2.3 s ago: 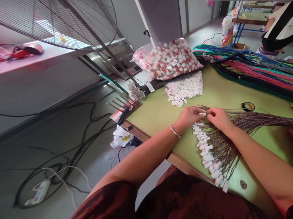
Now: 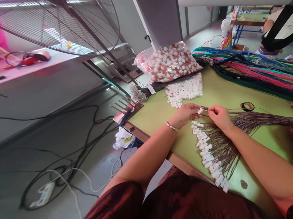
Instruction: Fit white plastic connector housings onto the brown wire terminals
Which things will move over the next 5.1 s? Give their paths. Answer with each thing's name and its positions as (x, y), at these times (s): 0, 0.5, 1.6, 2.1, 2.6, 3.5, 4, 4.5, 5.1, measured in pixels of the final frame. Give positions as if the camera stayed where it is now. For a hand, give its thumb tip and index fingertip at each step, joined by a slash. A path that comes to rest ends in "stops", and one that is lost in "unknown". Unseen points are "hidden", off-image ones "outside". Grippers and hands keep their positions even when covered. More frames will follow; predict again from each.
white plastic connector housing: (200, 111) (202, 111) (203, 114) (204, 114) (204, 116) (194, 125) stops
white plastic connector housing: hidden hidden hidden hidden hidden hidden (183, 104) (200, 111) (201, 113)
left hand: (201, 110)/(201, 109) (203, 112)/(203, 111) (203, 114)/(203, 115) (203, 114)/(203, 115) (205, 116)/(204, 117) (181, 100)/(177, 101) (182, 106)/(185, 102) (200, 112)/(198, 111) (199, 113)/(200, 112)
right hand: (209, 112)/(208, 114) (209, 114)/(209, 115) (208, 116)/(208, 118) (208, 116)/(208, 117) (206, 116)/(207, 118) (205, 113)/(205, 114) (204, 114)/(202, 117) (208, 113)/(208, 117) (208, 114)/(208, 118)

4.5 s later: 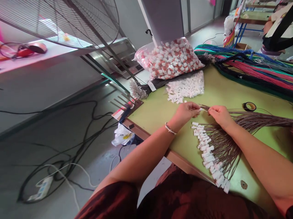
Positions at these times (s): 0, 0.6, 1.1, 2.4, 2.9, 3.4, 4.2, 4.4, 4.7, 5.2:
white plastic connector housing: (201, 109) (202, 112) (203, 114) (202, 114) (202, 127) (196, 123) stops
white plastic connector housing: (185, 102) (185, 102) (185, 102) (185, 102) (185, 102) (188, 102) (194, 103) (195, 103) (196, 103) (201, 107)
left hand: (202, 111)/(200, 110) (200, 112)/(201, 111) (201, 113)/(203, 114) (203, 115)/(205, 115) (203, 128)/(205, 130) (189, 101)/(187, 100) (195, 104)/(194, 102) (196, 105)/(197, 100) (197, 104)/(198, 101) (202, 107)/(201, 109)
right hand: (210, 112)/(209, 116) (209, 113)/(209, 117) (208, 114)/(208, 117) (206, 114)/(206, 116) (208, 106)/(209, 105) (209, 105)/(208, 105) (205, 104)/(207, 107) (204, 105)/(207, 110) (205, 104)/(207, 109) (204, 108)/(205, 111)

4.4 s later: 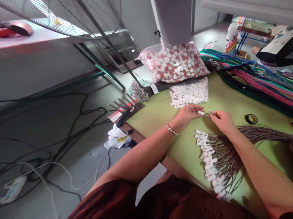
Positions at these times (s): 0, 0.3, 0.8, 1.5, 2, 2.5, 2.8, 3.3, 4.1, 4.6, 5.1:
white plastic connector housing: (201, 113) (202, 114) (206, 118) (206, 117) (206, 121) (201, 129) (201, 129) (201, 129) (201, 129) hidden hidden
left hand: (202, 115)/(202, 110) (203, 115)/(203, 111) (207, 117)/(206, 119) (207, 119)/(207, 118) (208, 122)/(209, 120) (197, 117)/(195, 117) (188, 109)/(189, 107) (205, 119)/(205, 117) (206, 116)/(206, 115) (208, 120)/(207, 117) (210, 121)/(207, 119)
right hand: (209, 116)/(212, 120) (210, 115)/(212, 119) (209, 118)/(210, 121) (212, 119)/(212, 121) (211, 121)/(211, 123) (211, 117)/(210, 116) (212, 117)/(212, 118) (212, 118)/(212, 122) (214, 119)/(215, 122) (213, 119)/(212, 120) (211, 121)/(211, 121)

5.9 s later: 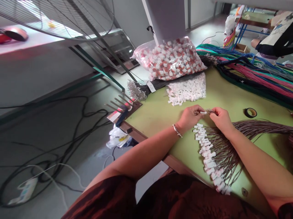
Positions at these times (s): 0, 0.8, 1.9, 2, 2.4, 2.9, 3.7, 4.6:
white plastic connector housing: (203, 113) (205, 114) (200, 123) (200, 123) (200, 123) (200, 123) hidden hidden
white plastic connector housing: hidden hidden hidden (194, 103) (204, 112) (203, 111) (205, 114) (204, 111)
left hand: (205, 115)/(205, 114) (207, 115)/(206, 114) (188, 100)/(187, 101) (193, 103)/(193, 103) (206, 110)/(206, 108) (204, 110)/(206, 110) (205, 113)/(208, 113) (204, 110)/(204, 110)

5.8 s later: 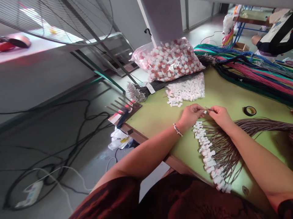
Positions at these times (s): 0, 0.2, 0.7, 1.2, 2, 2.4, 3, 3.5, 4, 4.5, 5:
white plastic connector housing: (205, 112) (204, 113) (203, 124) (200, 120) (200, 120) (200, 120) (200, 120) (200, 120) hidden hidden hidden
white plastic connector housing: hidden hidden hidden (183, 104) (200, 111) (200, 111) (203, 113) (203, 113) (203, 115) (200, 122) (200, 122)
left hand: (205, 111)/(204, 112) (204, 112)/(203, 113) (203, 122)/(204, 123) (183, 106)/(184, 107) (201, 112)/(200, 109) (202, 113)/(202, 110) (205, 114)/(204, 114) (205, 115)/(203, 114) (206, 117)/(204, 116) (177, 105)/(177, 102) (190, 108)/(192, 109)

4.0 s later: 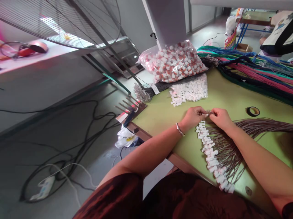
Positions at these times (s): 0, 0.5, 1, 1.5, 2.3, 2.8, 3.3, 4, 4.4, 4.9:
white plastic connector housing: (206, 115) (202, 122) stops
white plastic connector housing: hidden hidden hidden (198, 110) (205, 111) (206, 113) (207, 114) (207, 113) (207, 112) (206, 111)
left hand: (208, 116)/(206, 116) (180, 105)/(181, 102) (192, 108)/(194, 109) (198, 111)/(198, 111) (203, 112)/(205, 112) (206, 114)/(207, 114) (207, 115)/(208, 116) (207, 115)/(207, 114) (208, 113)/(207, 113) (207, 112)/(207, 111)

